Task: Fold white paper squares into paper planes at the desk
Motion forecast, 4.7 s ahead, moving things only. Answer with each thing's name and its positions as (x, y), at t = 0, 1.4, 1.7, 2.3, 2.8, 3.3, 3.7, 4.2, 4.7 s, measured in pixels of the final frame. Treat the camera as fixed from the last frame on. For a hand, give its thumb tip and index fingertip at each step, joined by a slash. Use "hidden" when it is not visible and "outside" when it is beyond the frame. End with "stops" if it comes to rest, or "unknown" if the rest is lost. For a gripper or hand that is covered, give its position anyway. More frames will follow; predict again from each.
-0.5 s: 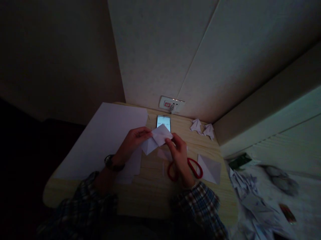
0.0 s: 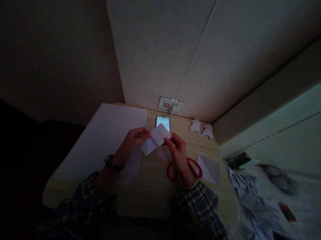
folded white paper: (156, 138) (158, 146) (157, 147) (157, 148) (156, 151) (155, 152) (157, 146) (152, 134) (152, 134)
left hand: (153, 134)/(151, 137) (160, 142)/(158, 143) (158, 139)/(156, 143) (159, 145)/(159, 143) (159, 146)/(157, 147) (159, 148)/(159, 147) (158, 144)/(159, 142) (152, 133)/(155, 130) (153, 133)/(155, 130)
right hand: (164, 138)/(164, 141) (165, 137)/(169, 139) (164, 137)/(168, 134) (164, 137)/(167, 141) (165, 139)/(168, 145) (166, 137)/(167, 149) (168, 137)/(167, 137) (152, 151)/(152, 140) (152, 150)/(152, 141)

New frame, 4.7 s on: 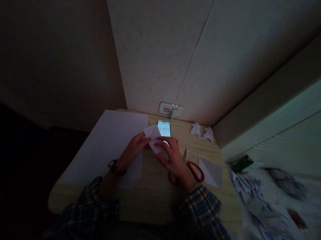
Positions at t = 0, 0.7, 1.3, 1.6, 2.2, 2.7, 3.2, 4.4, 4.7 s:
folded white paper: (153, 139) (152, 138) (156, 137) (159, 140) (158, 140) (158, 143) (157, 144) (152, 149) (149, 152)
left hand: (155, 138)/(156, 134) (155, 137)/(156, 135) (158, 138)/(159, 134) (159, 141)/(161, 136) (160, 143)/(160, 140) (160, 145)/(158, 141) (158, 142)/(157, 138) (158, 144)/(157, 140) (159, 146)/(153, 144)
right hand: (154, 154)/(154, 145) (158, 151)/(151, 144) (159, 146)/(156, 147) (163, 141)/(162, 145) (164, 141)/(166, 142) (164, 141)/(165, 147) (160, 145)/(163, 152) (155, 150)/(161, 158) (154, 153)/(159, 160)

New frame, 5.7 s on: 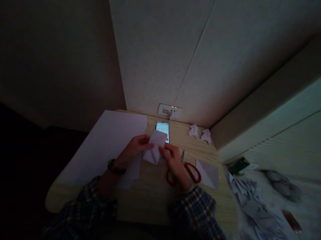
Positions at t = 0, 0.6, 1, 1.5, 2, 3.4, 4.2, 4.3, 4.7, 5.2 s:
folded white paper: (155, 147) (157, 142) (158, 140) (159, 140) (164, 138) (153, 141) (155, 146) (154, 147) (153, 149) (149, 150)
left hand: (156, 145)/(154, 142) (160, 147)/(158, 141) (159, 144)/(158, 144) (161, 146)/(159, 144) (165, 151)/(161, 144) unknown
right hand: (158, 147)/(160, 156) (160, 146)/(164, 155) (161, 146)/(161, 154) (162, 145)/(161, 154) (168, 142)/(168, 153) (157, 150)/(154, 147) (166, 144)/(165, 144) (165, 145)/(164, 145) (164, 149)/(158, 146) (160, 152)/(154, 147)

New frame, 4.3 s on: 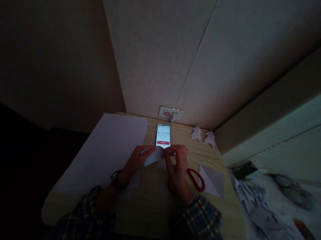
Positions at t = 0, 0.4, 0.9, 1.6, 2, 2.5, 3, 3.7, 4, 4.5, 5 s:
folded white paper: (154, 154) (153, 156) (149, 157) (154, 153) (153, 155) (154, 148) (152, 149) (158, 147) (158, 146) (158, 145) (159, 154)
left hand: (156, 147)/(157, 149) (156, 148)/(158, 148) (153, 146)/(155, 149) (154, 146)/(156, 147) (156, 147)/(156, 148) (157, 148)/(155, 138) (159, 156)/(157, 144) (161, 153)/(159, 144) (159, 150)/(153, 141) (157, 148)/(155, 142) (161, 154)/(157, 150)
right hand: (167, 151)/(165, 151) (165, 156)/(159, 154) (160, 159)/(154, 154) (167, 149)/(163, 145) (160, 150)/(161, 156) (164, 147)/(166, 155) (162, 149)/(162, 153) (164, 147)/(164, 154) (164, 147)/(162, 156) (165, 148)/(161, 153) (166, 150)/(162, 147)

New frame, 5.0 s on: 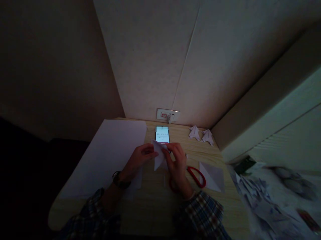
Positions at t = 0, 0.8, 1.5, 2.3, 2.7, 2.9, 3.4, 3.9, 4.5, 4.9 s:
left hand: (160, 154)/(156, 150) (158, 151)/(153, 150) (158, 150)/(153, 149) (158, 150)/(157, 148) (151, 147)/(153, 148) (151, 148)/(156, 147) (155, 147)/(150, 134) (160, 156)/(156, 151) stops
right hand: (165, 150)/(161, 147) (168, 151)/(165, 144) (167, 151)/(162, 142) (162, 153)/(158, 149) (167, 147)/(163, 148) (170, 144)/(162, 146) (161, 150)/(161, 145) (162, 149)/(162, 145) (160, 150)/(161, 151) (159, 152)/(161, 153)

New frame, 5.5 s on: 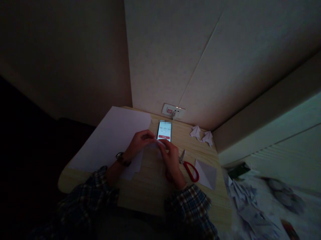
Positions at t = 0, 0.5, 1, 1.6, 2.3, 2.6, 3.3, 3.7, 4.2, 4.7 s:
folded white paper: (158, 143) (158, 141) (158, 141) (153, 166) (147, 174) (149, 180) (150, 178) (148, 178) (151, 181) (153, 179)
left hand: (159, 140)/(154, 139) (158, 138)/(154, 138) (157, 138)/(155, 138) (149, 172)/(147, 163) (150, 183)/(150, 175) unknown
right hand: (157, 144)/(155, 142) (159, 143)/(155, 144) (162, 142)/(156, 141) (158, 174)/(154, 164) (152, 180)/(152, 182) (151, 181)/(152, 186) (153, 179)/(153, 185) (150, 181)/(150, 184) (154, 181)/(156, 189) (153, 180)/(157, 189)

